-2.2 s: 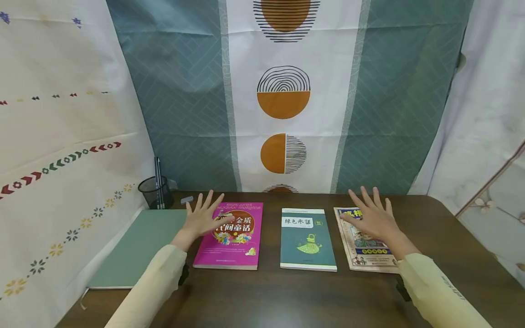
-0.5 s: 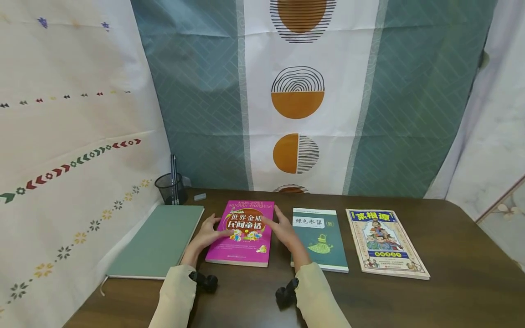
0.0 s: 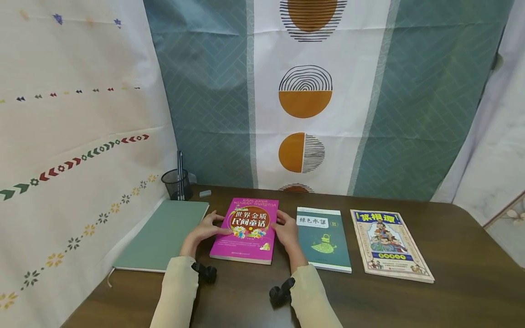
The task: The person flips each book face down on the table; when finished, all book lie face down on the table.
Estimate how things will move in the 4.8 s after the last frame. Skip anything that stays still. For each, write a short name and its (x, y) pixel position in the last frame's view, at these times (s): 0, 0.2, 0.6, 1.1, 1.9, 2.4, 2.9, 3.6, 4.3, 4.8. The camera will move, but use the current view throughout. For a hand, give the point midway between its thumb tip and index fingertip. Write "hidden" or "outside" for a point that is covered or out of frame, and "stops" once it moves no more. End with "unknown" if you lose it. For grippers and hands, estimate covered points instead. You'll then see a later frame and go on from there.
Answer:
pink fairy tale book: (248, 229) (248, 228) (248, 226) (246, 226) (246, 222) (249, 216) (254, 209) (252, 199) stops
left hand: (226, 226) (225, 226) (228, 222) (221, 213) (224, 208) (227, 200) (233, 196) (238, 194) (250, 196) (254, 196)
right hand: (272, 217) (272, 217) (272, 220) (270, 219) (270, 219) (271, 214) (268, 201) (250, 180) (253, 177) (256, 176)

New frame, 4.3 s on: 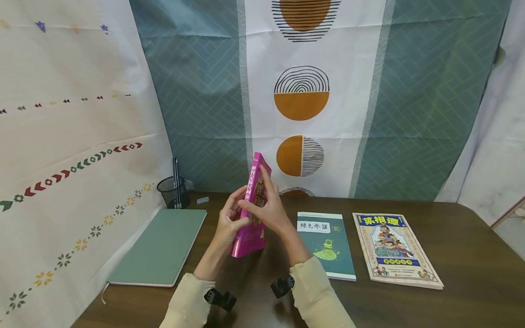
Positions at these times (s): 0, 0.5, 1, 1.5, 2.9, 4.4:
right hand: (249, 183) (252, 182) (255, 182) (257, 182) (266, 179) (275, 178)

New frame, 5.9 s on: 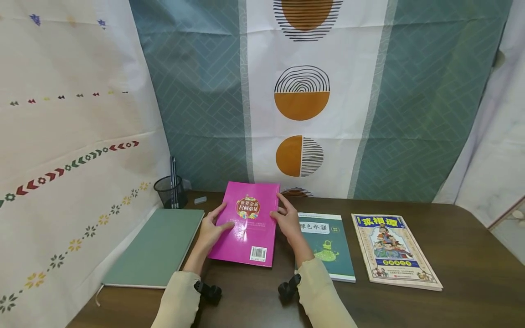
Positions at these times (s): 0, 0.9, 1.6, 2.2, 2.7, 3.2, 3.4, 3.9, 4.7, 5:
pink fairy tale book: (248, 222) (244, 228) stops
left hand: (227, 212) (224, 219) (222, 224) (223, 225) (234, 218) (281, 228) (293, 237) (300, 245) (301, 244) (300, 238)
right hand: (272, 202) (267, 212) (268, 217) (269, 216) (288, 203) (335, 210) (339, 216) (337, 225) stops

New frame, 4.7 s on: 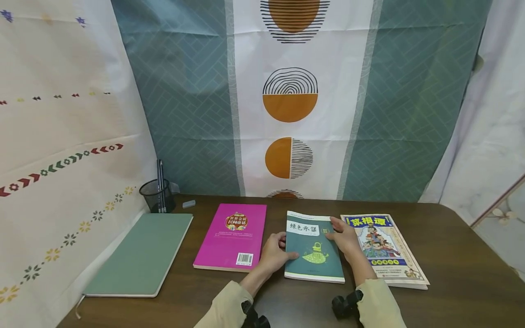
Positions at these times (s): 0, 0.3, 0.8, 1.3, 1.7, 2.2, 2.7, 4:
teal book with white borders: (313, 246) (312, 244) (310, 240) (308, 235) (306, 233) (306, 230) (311, 227) (305, 226)
left hand: (291, 246) (290, 240) (291, 233) (294, 229) (299, 229) (302, 230) (310, 235) (287, 228)
right hand: (327, 226) (327, 226) (323, 224) (311, 212) (304, 201) (306, 198) (314, 198) (328, 200)

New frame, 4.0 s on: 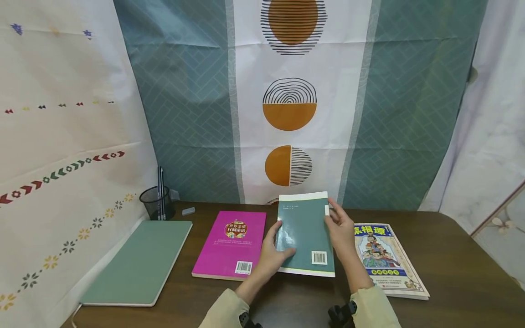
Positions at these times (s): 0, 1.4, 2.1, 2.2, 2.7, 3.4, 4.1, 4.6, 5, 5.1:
teal book with white borders: (304, 233) (303, 245) stops
left hand: (286, 235) (282, 248) (282, 248) (283, 248) (283, 246) (321, 246) (358, 265) (364, 267) (364, 262) (363, 261)
right hand: (327, 207) (318, 228) (318, 231) (319, 232) (320, 229) (347, 222) (389, 232) stops

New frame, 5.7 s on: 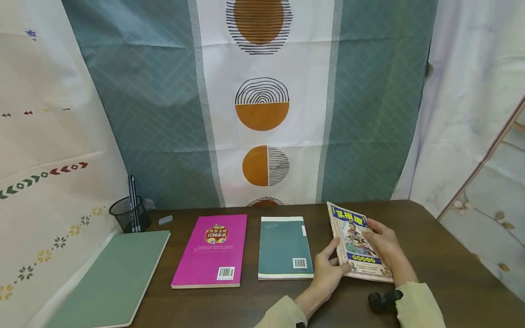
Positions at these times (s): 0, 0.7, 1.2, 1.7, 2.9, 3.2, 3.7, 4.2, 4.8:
cream illustrated book: (358, 242) (356, 237) (352, 233) (352, 229) (351, 222) (354, 228) (356, 236) (354, 239) (353, 242)
left hand: (343, 252) (347, 248) (347, 251) (351, 251) (332, 234) (332, 240) (338, 250) stops
right hand: (364, 225) (351, 212) (343, 202) (345, 198) (371, 192) (373, 196) (370, 207) (366, 215) (363, 219)

